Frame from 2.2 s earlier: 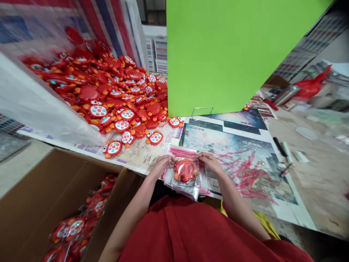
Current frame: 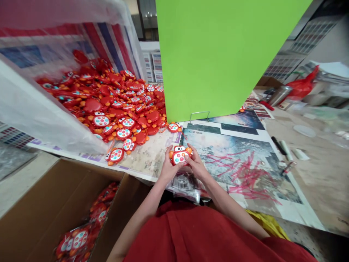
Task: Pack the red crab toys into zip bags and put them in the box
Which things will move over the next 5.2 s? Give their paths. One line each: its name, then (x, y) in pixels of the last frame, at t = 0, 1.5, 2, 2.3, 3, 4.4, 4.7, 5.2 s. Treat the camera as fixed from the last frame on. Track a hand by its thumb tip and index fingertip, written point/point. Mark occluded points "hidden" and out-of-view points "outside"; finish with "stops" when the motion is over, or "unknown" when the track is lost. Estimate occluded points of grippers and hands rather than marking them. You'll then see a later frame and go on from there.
red crab toy: (179, 156) (200, 153) (188, 155) (185, 162) (183, 173) (186, 176) stops
clear zip bag with pink strip: (184, 182) (187, 172) (185, 174) (185, 172) (182, 169) (185, 171) stops
left hand: (185, 163)/(172, 146) (184, 164)/(184, 161) (185, 164)/(184, 165) (182, 162)/(183, 162) (175, 155)/(170, 149) (181, 161)/(179, 162) stops
right hand: (186, 155)/(187, 144) (199, 154)/(201, 145) (188, 151)/(186, 147) (188, 150)/(185, 150) (192, 154)/(188, 149) (223, 156)/(221, 151) (198, 156)/(196, 157) (214, 156)/(212, 152)

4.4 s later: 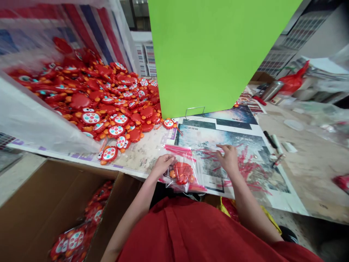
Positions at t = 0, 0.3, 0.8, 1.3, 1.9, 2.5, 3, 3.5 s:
red crab toy: (183, 172) (182, 173) (182, 172) (183, 170) (122, 165) hidden hidden hidden
clear zip bag with pink strip: (182, 168) (181, 169) (182, 168) (181, 168) (119, 166) hidden hidden hidden
red crab toy: (109, 154) (109, 154) (109, 154) (109, 154) (109, 154) (111, 153) (131, 152) (175, 156)
red crab toy: (122, 143) (122, 143) (122, 143) (122, 143) (122, 143) (122, 143) (138, 144) (148, 150)
clear zip bag with pink strip: hidden hidden hidden hidden (177, 168) (176, 168) (176, 168) (179, 178)
left hand: (176, 158)/(175, 159) (176, 159)/(174, 160) (177, 159)/(176, 159) (172, 159)/(173, 157) (106, 166)/(107, 160) (120, 155)/(107, 151) (137, 156)/(131, 150) unknown
right hand: (218, 151)/(216, 146) (194, 152)/(192, 154) (209, 152)/(207, 148) (194, 157)/(191, 155) (194, 155)/(189, 154) (190, 159)/(186, 158) (177, 158)/(174, 154) (180, 153)/(182, 141)

